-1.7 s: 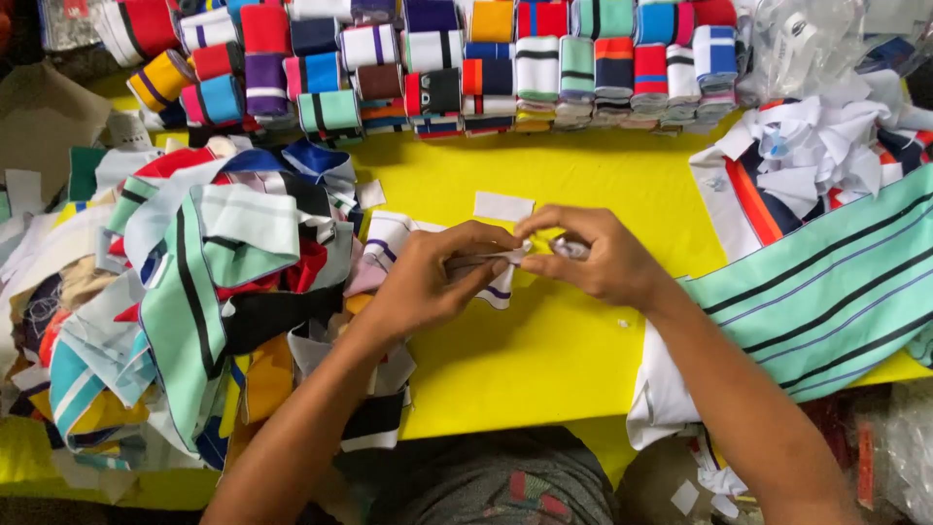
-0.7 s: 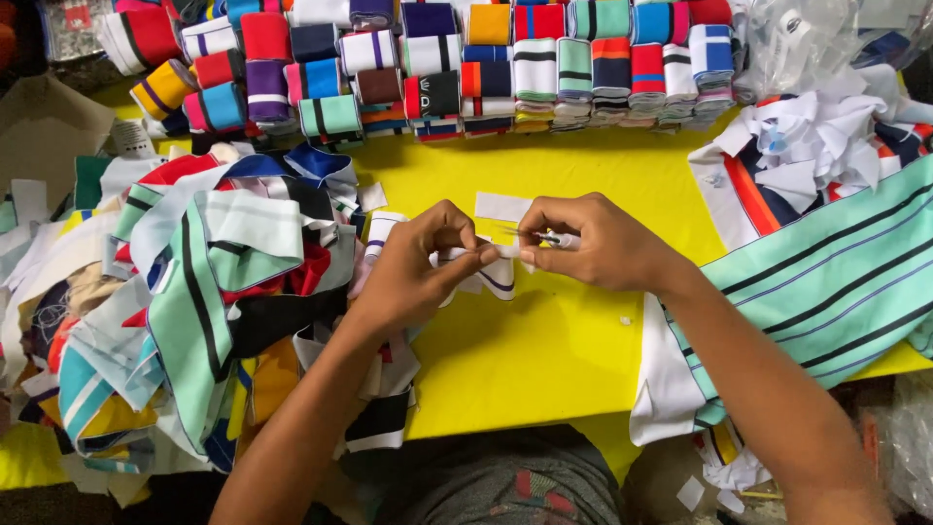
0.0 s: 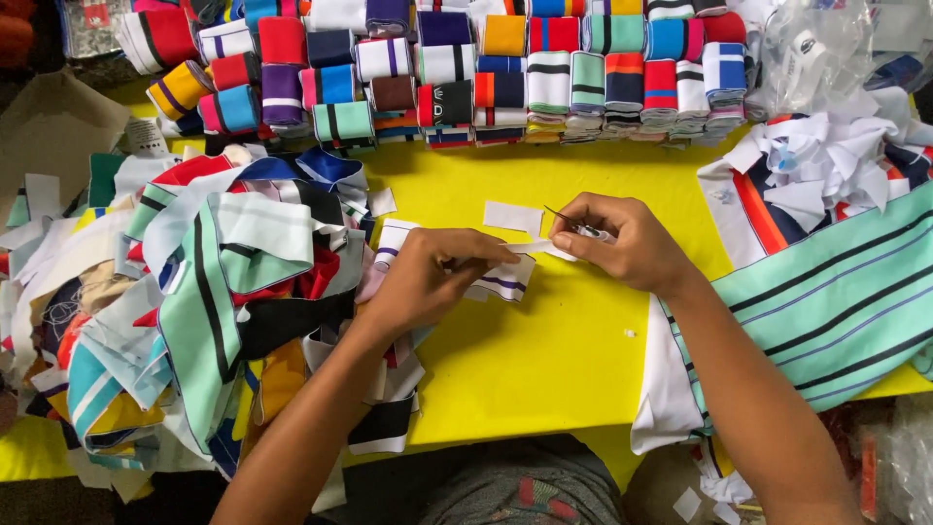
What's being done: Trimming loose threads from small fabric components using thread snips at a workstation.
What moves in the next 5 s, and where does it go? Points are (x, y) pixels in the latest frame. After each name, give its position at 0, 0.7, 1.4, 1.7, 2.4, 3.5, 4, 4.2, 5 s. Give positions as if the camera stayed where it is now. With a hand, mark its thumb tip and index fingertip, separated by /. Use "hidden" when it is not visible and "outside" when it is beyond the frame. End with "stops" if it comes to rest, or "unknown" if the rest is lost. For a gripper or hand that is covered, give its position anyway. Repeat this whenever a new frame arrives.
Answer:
thread snips: (577, 226) (646, 183) (550, 253) (545, 252) (545, 253) (547, 252) (567, 249) (582, 245) (563, 255)
narrow white fabric strip: (536, 245) (570, 219) (547, 221) (547, 221) (547, 221) (547, 221) (547, 221) (538, 247) (614, 216)
left hand: (490, 262)/(519, 255) (484, 253)/(499, 237) (507, 266)/(517, 240) (505, 265)/(515, 239) (511, 268)/(525, 245) (511, 268)/(525, 245) (494, 252)/(519, 232) (511, 266)/(528, 232) (496, 262)/(483, 261)
right hand: (557, 238)/(554, 231) (612, 171)/(618, 154) (555, 254)/(534, 251) (551, 255)/(530, 251) (543, 254)/(525, 254) (540, 251)/(521, 248) (560, 257)/(542, 246) (530, 270)/(524, 229) (536, 273)/(537, 264)

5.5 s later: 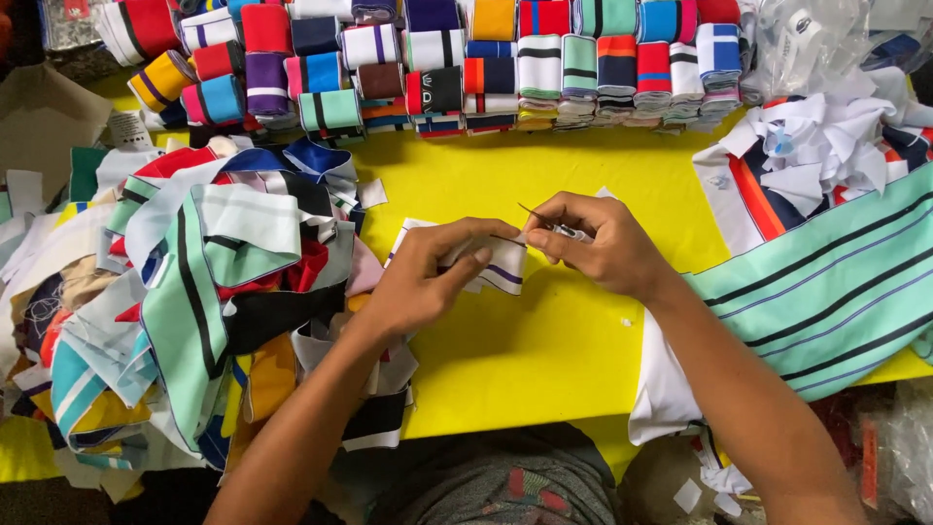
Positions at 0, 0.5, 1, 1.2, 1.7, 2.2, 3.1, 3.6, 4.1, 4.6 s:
thread snips: (555, 226) (561, 222) (560, 231) (539, 241) stops
narrow white fabric strip: (534, 241) (527, 239) (532, 208) stops
left hand: (479, 252)/(519, 241) (497, 257)/(519, 235) (488, 248)/(507, 232) (490, 247)/(506, 221) (496, 250)/(509, 221) (496, 250)/(510, 219) (498, 249)/(512, 218) (502, 252)/(514, 218) (502, 247)/(510, 214) (509, 253)/(518, 220)
right hand: (531, 236)/(527, 233) (536, 228)/(531, 224) (566, 232)/(530, 226) (547, 246)/(524, 239) (543, 239)/(520, 239) (540, 239)/(517, 237) (534, 235)/(511, 229) stops

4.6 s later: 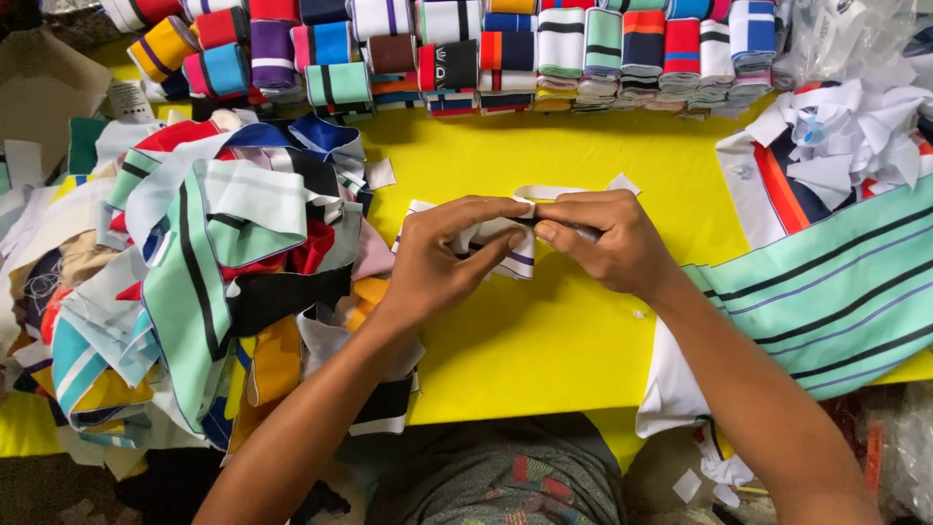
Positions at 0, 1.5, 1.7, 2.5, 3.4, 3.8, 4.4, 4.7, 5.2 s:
thread snips: (545, 223) (568, 228) (569, 225) (566, 220) (574, 205) (572, 206) (552, 227) stops
narrow white fabric strip: (550, 193) (538, 196) (541, 197) (532, 234) (538, 215) (538, 216) (545, 191) stops
left hand: (518, 240)/(530, 205) (501, 248)/(518, 229) (513, 245)/(512, 229) (509, 243)/(510, 231) (503, 242)/(521, 231) (505, 247)/(519, 228) (499, 237)/(515, 210) (503, 242)/(519, 211) (508, 248)/(525, 216)
right hand: (542, 219)/(516, 213) (532, 239)/(534, 230) (539, 233)/(541, 227) (550, 235)/(538, 223) (551, 219)/(547, 212) (550, 219)/(544, 209) (554, 231)/(533, 228) (554, 230)/(535, 231) (549, 231)/(527, 231)

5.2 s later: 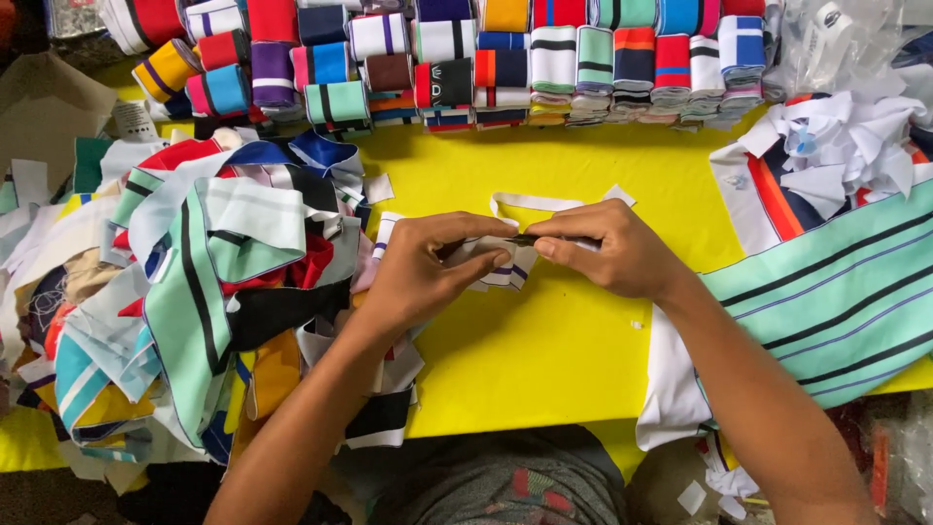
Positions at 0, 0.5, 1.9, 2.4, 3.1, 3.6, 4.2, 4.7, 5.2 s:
thread snips: (545, 239) (541, 238) (552, 232) (558, 229) (561, 229) (563, 218) (540, 237) stops
narrow white fabric strip: (542, 203) (542, 203) (542, 203) (522, 205) (537, 228) (531, 226) (553, 206) stops
left hand: (503, 258)/(518, 227) (502, 257)/(515, 225) (486, 231)/(505, 214) (480, 237)/(491, 216) (475, 247)/(492, 254) (496, 254)/(514, 242) (495, 247)/(510, 215) (497, 253)/(513, 223) (500, 259)/(519, 229)
right hand: (543, 241)/(522, 242) (538, 238)/(516, 235) (550, 238)/(526, 233) (529, 242)/(534, 240) (539, 245)/(540, 241) (537, 229)/(539, 223) (547, 237)/(529, 240) (547, 240)/(531, 241) (539, 238)/(524, 244)

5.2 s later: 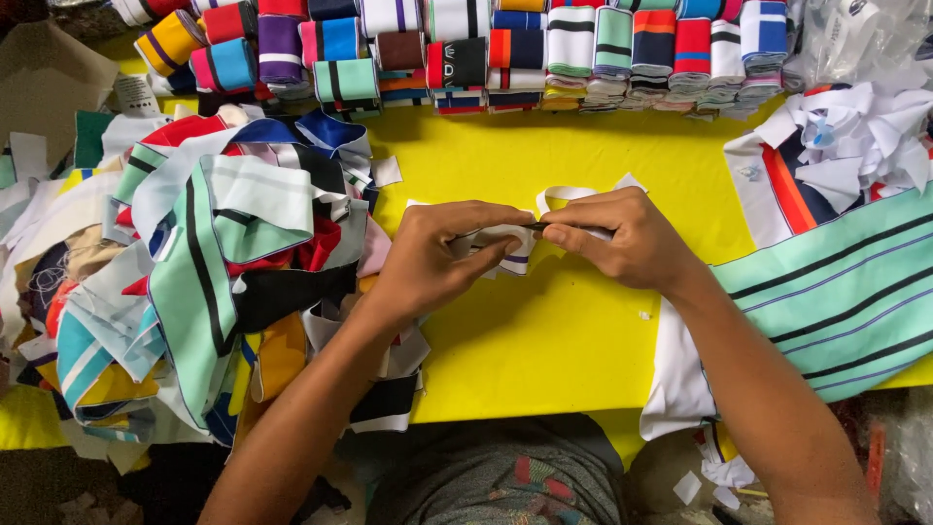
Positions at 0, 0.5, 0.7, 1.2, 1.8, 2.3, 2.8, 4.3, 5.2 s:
thread snips: (551, 226) (550, 227) (548, 228) (549, 226) (549, 227) (549, 227) (549, 231) (563, 226) (575, 211)
narrow white fabric strip: (567, 193) (567, 193) (567, 193) (567, 193) (567, 193) (567, 193) (567, 193) (545, 199) (539, 200)
left hand: (511, 245)/(532, 214) (512, 247)/(532, 217) (515, 246)/(533, 216) (512, 242)/(530, 215) (513, 244)/(532, 217) (517, 245)/(533, 218) (518, 249)/(536, 220) (488, 245)/(491, 238) (486, 239)/(516, 235)
right hand: (550, 225)/(534, 231) (550, 225)/(532, 229) (545, 227)/(526, 229) (545, 227)/(526, 229) (545, 225)/(525, 229) (544, 225)/(524, 231) (540, 229)/(523, 234) (543, 243)/(547, 241) (560, 228)/(560, 229)

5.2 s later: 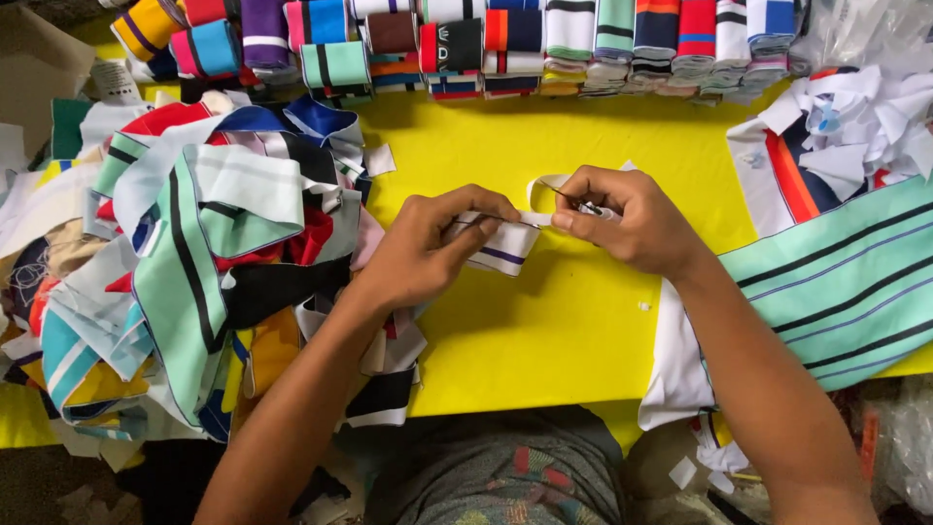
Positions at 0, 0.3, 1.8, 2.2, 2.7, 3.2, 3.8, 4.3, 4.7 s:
thread snips: (576, 201) (575, 199) (552, 216) stops
narrow white fabric strip: (539, 190) (537, 187) (576, 175) stops
left hand: (485, 231)/(516, 227) (498, 236)/(526, 231) (506, 231)/(524, 197) (511, 239)/(530, 205) stops
right hand: (560, 219)/(561, 219) (559, 215)/(560, 216) (563, 221)/(536, 213) (555, 221)/(531, 212) stops

